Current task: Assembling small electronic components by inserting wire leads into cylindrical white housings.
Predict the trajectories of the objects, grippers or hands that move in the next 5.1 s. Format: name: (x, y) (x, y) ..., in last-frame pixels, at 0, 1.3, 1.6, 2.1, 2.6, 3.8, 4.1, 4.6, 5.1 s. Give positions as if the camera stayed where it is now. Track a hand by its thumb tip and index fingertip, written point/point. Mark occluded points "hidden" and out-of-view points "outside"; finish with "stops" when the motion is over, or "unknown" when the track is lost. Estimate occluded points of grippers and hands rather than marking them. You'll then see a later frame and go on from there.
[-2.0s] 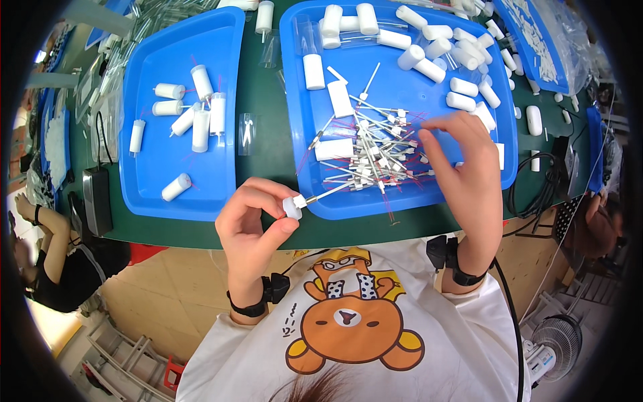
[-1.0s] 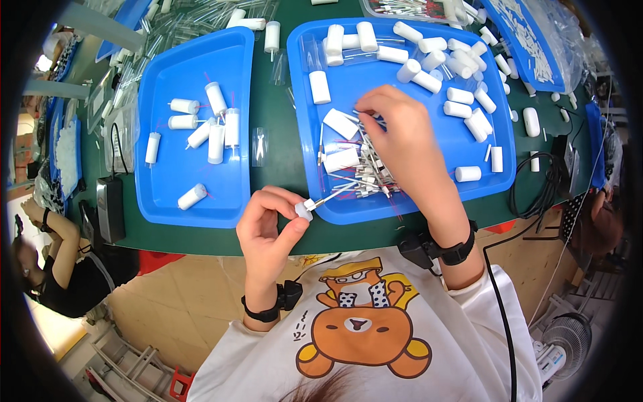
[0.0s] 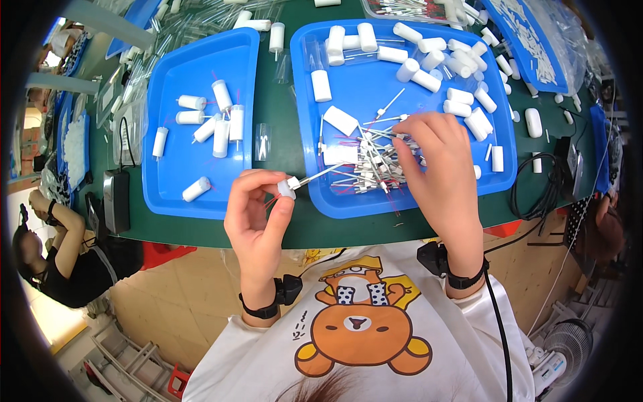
wired metal stem with round cap: (291, 185) (308, 192) (310, 195) (326, 199) (348, 212) (365, 224) (374, 239) (410, 202) (424, 194)
small white sleeve tube: hidden (378, 181) (380, 184) (384, 189) (380, 206) (397, 238) (406, 233) (419, 226) (419, 221)
white foam cylinder: (341, 155) (341, 155) (341, 155) (341, 155) (341, 155) (341, 155) (341, 155) (341, 155) (342, 182)
left hand: (289, 197)/(279, 178) (299, 202)/(293, 182) (302, 204)/(296, 184) (319, 212)/(313, 188) (345, 225)/(337, 201) (355, 222)/(353, 203) (370, 252)/(369, 209) (332, 171)/(343, 147) (355, 198)/(336, 156)
right hand: (405, 145)/(406, 136) (386, 189)/(384, 176) (387, 192)/(386, 179) (390, 197)/(389, 185) (381, 212)/(384, 203) (385, 245)/(379, 234) (386, 244)/(381, 241) (416, 212)/(413, 188) (425, 207)/(416, 168)

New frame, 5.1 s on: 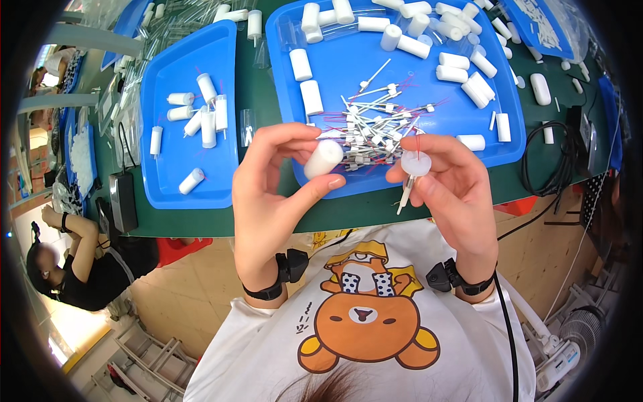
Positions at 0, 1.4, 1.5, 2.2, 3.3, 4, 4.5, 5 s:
wired metal stem with round cap: (414, 167) (369, 188) (368, 184) (374, 163) (422, 195) (411, 221) (381, 192) (369, 187)
small white sleeve tube: (405, 197) (367, 220) (366, 218) (364, 191) hidden hidden hidden hidden
white foam cylinder: (323, 160) (360, 203) (361, 201) (368, 183) (389, 189) (383, 218) (368, 201) (366, 206)
clear plastic tube housing: (247, 127) (247, 127) (247, 127) (247, 127) hidden (357, 215) (357, 209) (363, 218)
left hand: (339, 176)/(312, 133) (358, 209)/(335, 142) (360, 208)/(329, 136) (374, 196)/(350, 158) (270, 159)/(262, 132) (367, 229)/(360, 190) (353, 211)/(367, 197) (348, 198)/(385, 208)
right hand: (416, 181)/(402, 138) (373, 205)/(369, 170) (373, 200)/(370, 167) (389, 169)/(385, 145) (378, 214)/(389, 172) (371, 234)/(372, 202) (364, 226)/(353, 165) (388, 197)/(377, 179)

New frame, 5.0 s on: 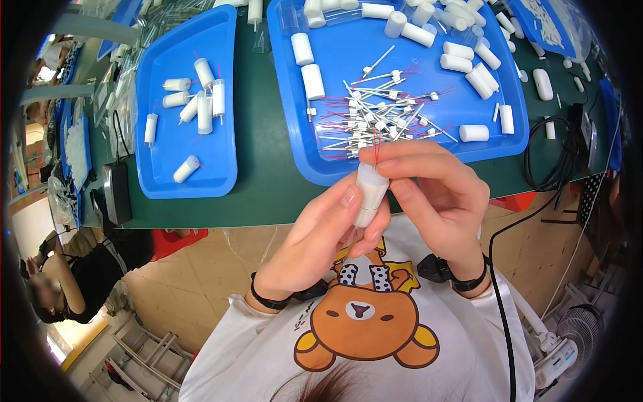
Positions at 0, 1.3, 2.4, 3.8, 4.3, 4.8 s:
wired metal stem with round cap: (373, 172) (389, 237) (402, 217) (383, 221) (381, 220) (368, 223)
white foam cylinder: (370, 192) (386, 253) (399, 222) (382, 227) (381, 229) (368, 231)
clear plastic tube housing: (367, 204) (387, 258) (401, 223) (384, 228) (382, 230) (369, 232)
left hand: (351, 184)/(389, 196) (377, 222)/(409, 234) (403, 218)/(408, 225) (387, 226)/(392, 220) (380, 228)/(391, 226) (376, 228)/(378, 237)
right hand: (392, 183)/(382, 163) (436, 231)/(417, 209) (384, 227)/(377, 219) (368, 248)/(360, 218) (360, 252)/(357, 215) (362, 261)/(356, 224)

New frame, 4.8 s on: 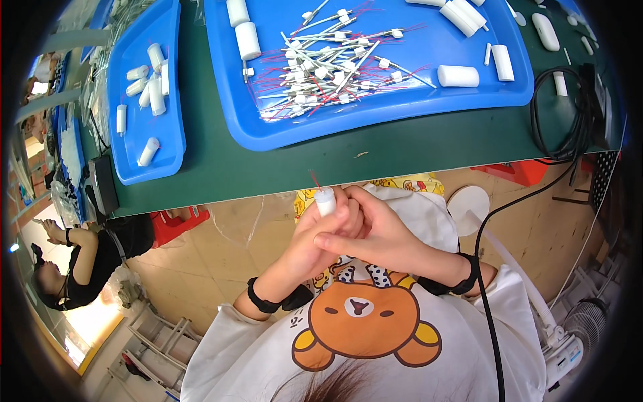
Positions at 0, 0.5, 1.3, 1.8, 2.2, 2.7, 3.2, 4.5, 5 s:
wired metal stem with round cap: (323, 195) (329, 194) (321, 189) (295, 211) (161, 205) (134, 101) stops
white foam cylinder: (327, 205) (331, 202) (327, 202) (307, 228) (186, 208) (147, 113) stops
clear plastic tube housing: (327, 206) (331, 203) (328, 204) (309, 230) (187, 209) (147, 114) stops
left hand: (338, 202)/(346, 212) (360, 196)/(354, 204) (337, 203)/(337, 215) (299, 230)/(331, 229) (179, 215)/(216, 182) (216, 163)/(221, 116) (323, 170)/(318, 150) (334, 146)/(334, 134) (331, 142)/(331, 133)
right hand: (323, 241)/(322, 197) (319, 224)/(327, 198) (311, 238)/(328, 190) (321, 269)/(327, 214) (314, 261)/(309, 223) (364, 270)/(356, 239) (446, 254)/(430, 242) unknown

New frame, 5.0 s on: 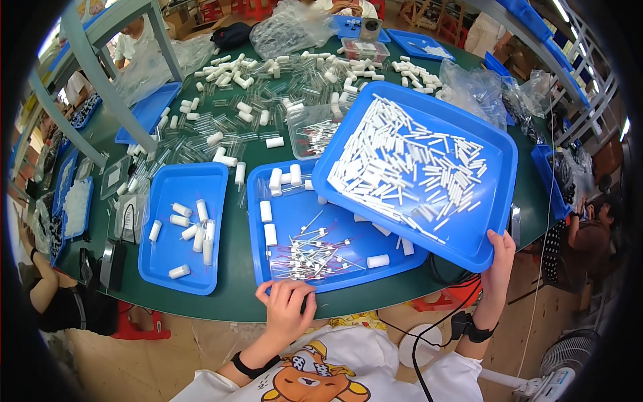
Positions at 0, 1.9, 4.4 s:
blue tray of small white tubes: (415, 171) (425, 177) (429, 174)
right hand: (491, 230)/(484, 224) (497, 235)/(494, 228) (502, 251)/(499, 243)

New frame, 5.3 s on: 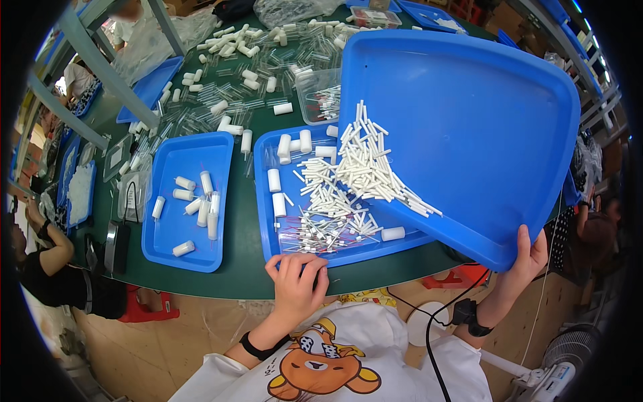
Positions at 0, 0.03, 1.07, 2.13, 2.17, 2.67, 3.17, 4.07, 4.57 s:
blue tray of small white tubes: (457, 144) (459, 144) (481, 126) (505, 166) (506, 166) (494, 152) (481, 156) stops
right hand: (524, 225)/(518, 228) (525, 224)/(518, 227) (529, 224)/(520, 218) (524, 224)/(520, 216) (523, 224)/(519, 216) (517, 205)/(510, 198) (520, 226)/(510, 218) (466, 260)/(470, 261) (476, 272)/(473, 276)

